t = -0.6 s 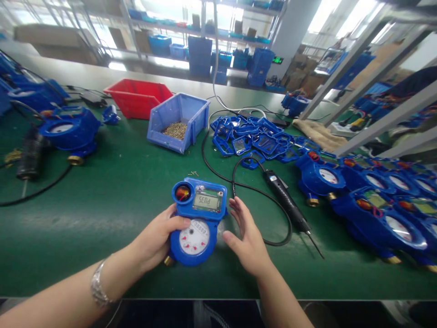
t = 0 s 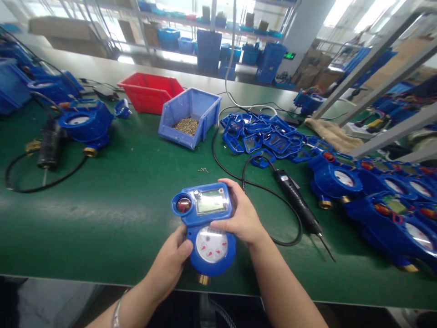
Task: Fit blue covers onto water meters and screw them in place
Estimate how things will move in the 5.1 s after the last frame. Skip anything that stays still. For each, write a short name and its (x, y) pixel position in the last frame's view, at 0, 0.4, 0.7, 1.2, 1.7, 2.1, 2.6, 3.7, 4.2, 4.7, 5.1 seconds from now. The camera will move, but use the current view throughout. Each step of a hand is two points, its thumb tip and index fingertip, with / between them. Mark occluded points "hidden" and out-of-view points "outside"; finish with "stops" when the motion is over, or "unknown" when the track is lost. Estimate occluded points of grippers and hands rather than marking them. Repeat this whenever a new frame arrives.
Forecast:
blue water meter with cover fitted: (207, 230) (218, 226) (219, 224) (219, 232) (219, 231) (218, 231) (214, 232) (203, 237) (208, 239) (216, 237) (217, 236)
left hand: (193, 236)/(202, 217) (200, 276)/(211, 215) (204, 275)/(220, 210) (209, 277)/(217, 224) (209, 275)/(221, 227) (213, 274)/(222, 230) (217, 273)/(219, 233) (194, 268)/(198, 243) (196, 230)/(187, 203) (210, 216)/(200, 198) (212, 217)/(204, 198)
right hand: (208, 226)/(218, 180) (223, 219)/(241, 182) (224, 215)/(243, 183) (236, 285)/(236, 220) (202, 268)/(220, 233) (199, 268)/(220, 233) (201, 267)/(223, 234) (208, 264)/(231, 231) (210, 265)/(226, 231) (249, 289)/(242, 221) (227, 229)/(232, 201)

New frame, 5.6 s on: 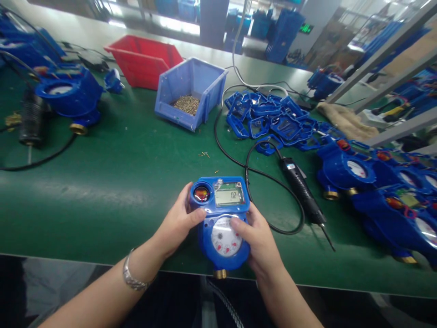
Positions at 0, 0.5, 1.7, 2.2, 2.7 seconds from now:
blue water meter with cover fitted: (222, 225) (270, 226) (147, 170) hidden hidden
left hand: (210, 205)/(204, 184) (242, 284)/(238, 220) (128, 167)/(131, 164) unknown

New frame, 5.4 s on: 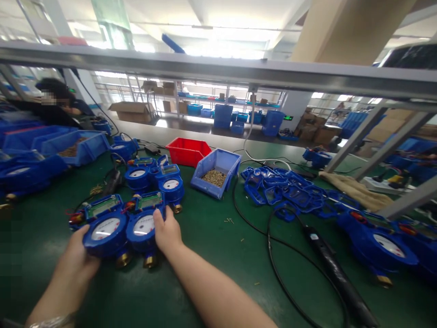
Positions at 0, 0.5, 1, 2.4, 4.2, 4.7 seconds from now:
blue water meter with exposed display: (378, 244) (378, 244) (378, 244) (198, 238) (190, 225) (190, 225)
right hand: (156, 210)/(166, 206) (206, 267)/(213, 232) (412, 252)/(413, 252) (216, 252)/(216, 235) unknown

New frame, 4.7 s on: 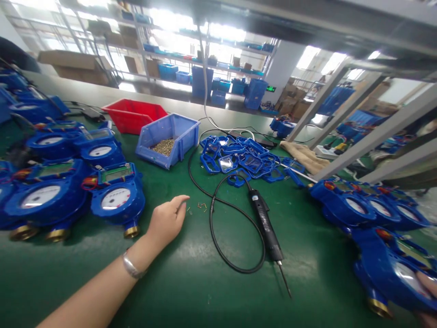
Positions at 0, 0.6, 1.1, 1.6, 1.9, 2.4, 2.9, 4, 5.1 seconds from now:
blue water meter with brass fittings: (348, 267) (263, 274) (182, 252) (178, 250) (178, 255) stops
blue cover with clear window: hidden hidden hidden (207, 163) (207, 163) (205, 162) (182, 227) (151, 280) (194, 305)
left hand: (186, 203)/(189, 199) (182, 219)/(187, 205) (176, 235)/(183, 206) (162, 222)/(183, 208) (153, 202)/(176, 204) (161, 201)/(165, 215) (161, 220)/(167, 193) (144, 253)/(151, 229) outside/(214, 323)

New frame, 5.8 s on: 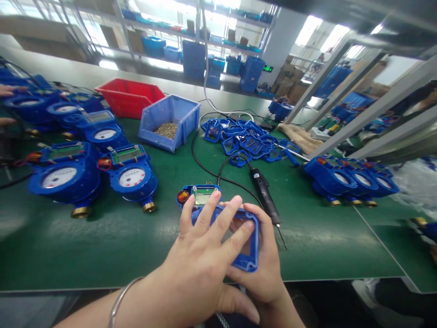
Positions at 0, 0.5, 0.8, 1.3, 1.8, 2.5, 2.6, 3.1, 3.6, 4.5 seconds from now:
blue cover with clear window: (229, 237) (233, 229) (241, 239) (206, 245) (213, 199) (196, 192) (197, 191) (199, 194) stops
left hand: (259, 324)/(249, 223) (241, 292)/(231, 226) (222, 264)/(222, 232) (189, 265)/(197, 251) (169, 185)/(177, 181) (170, 180)/(194, 187) (170, 180)/(194, 187) (169, 189)/(193, 186) (186, 201)/(193, 188) (198, 203)/(194, 188)
right hand: (219, 268)/(244, 207) (225, 250)/(256, 203) (238, 269)/(263, 207) (216, 288)/(236, 240) (216, 214)/(216, 187) (205, 206)/(202, 175) (205, 206)/(202, 175) (208, 208)/(203, 180) (209, 213)/(202, 192) (217, 184)/(209, 191)

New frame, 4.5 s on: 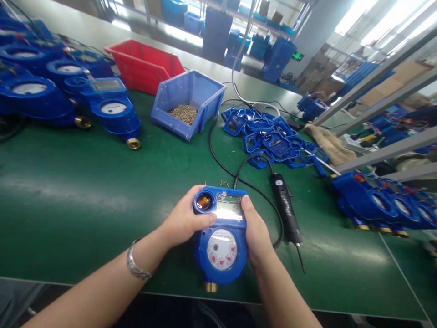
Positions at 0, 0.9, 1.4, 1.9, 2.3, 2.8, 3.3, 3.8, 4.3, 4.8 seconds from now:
blue water meter with brass fittings: (221, 237) (221, 240) (229, 218) (202, 228) (199, 228) (202, 232) (194, 228) (184, 214) stops
blue cover with clear window: (221, 206) (220, 206) (226, 240) (202, 261) (191, 266) (189, 270) (189, 259) (189, 249) stops
few small brass screws: (224, 183) (224, 183) (224, 183) (224, 183) (224, 183) (224, 183) (224, 183) (224, 183) (222, 185) (207, 206)
left hand: (220, 217)/(212, 192) (223, 219)/(225, 202) (213, 242)/(206, 180) (179, 230)/(179, 197) (195, 233)/(202, 227) (201, 233)/(204, 222) (194, 231)/(200, 224) (175, 214)/(180, 212) (175, 213)/(185, 211) (175, 213)/(181, 213)
right hand: (242, 193)/(228, 196) (235, 185)/(230, 193) (247, 243)/(241, 183) (233, 253)/(221, 237) (218, 274)/(219, 256) (209, 252)/(207, 249) (190, 242)/(185, 234) (229, 184)/(227, 181) (221, 182)/(221, 182) (208, 205)/(205, 208)

